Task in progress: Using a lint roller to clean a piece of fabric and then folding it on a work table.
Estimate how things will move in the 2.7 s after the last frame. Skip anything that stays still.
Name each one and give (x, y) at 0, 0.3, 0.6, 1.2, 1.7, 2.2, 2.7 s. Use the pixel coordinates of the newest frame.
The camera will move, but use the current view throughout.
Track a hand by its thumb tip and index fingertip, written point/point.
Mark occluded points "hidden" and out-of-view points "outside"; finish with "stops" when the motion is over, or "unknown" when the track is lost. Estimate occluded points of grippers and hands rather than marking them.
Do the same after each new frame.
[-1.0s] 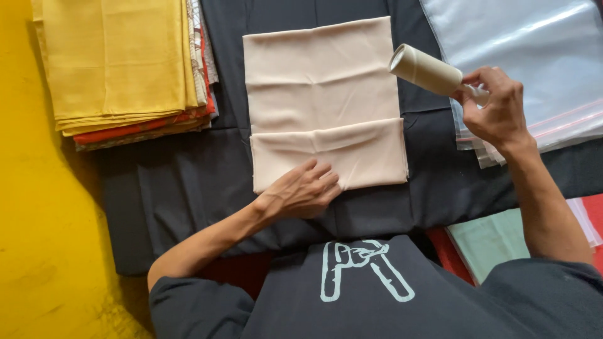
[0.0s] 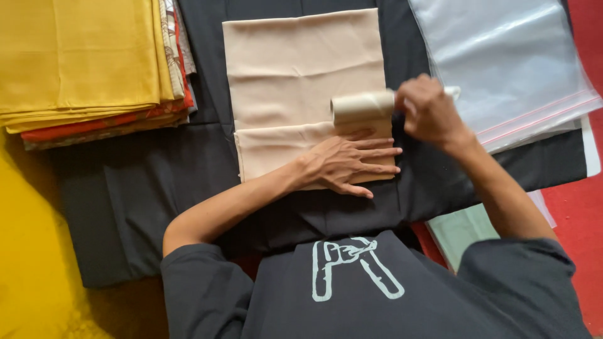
lint roller: (374, 105) (370, 54) (373, 108) (369, 107) (372, 63) (375, 57) (382, 64)
right hand: (407, 102)/(405, 103) (403, 60)/(400, 60) (405, 105)/(401, 108) (400, 102)/(397, 103) (405, 71)/(402, 72) (406, 61)/(404, 65) (411, 69)/(409, 70)

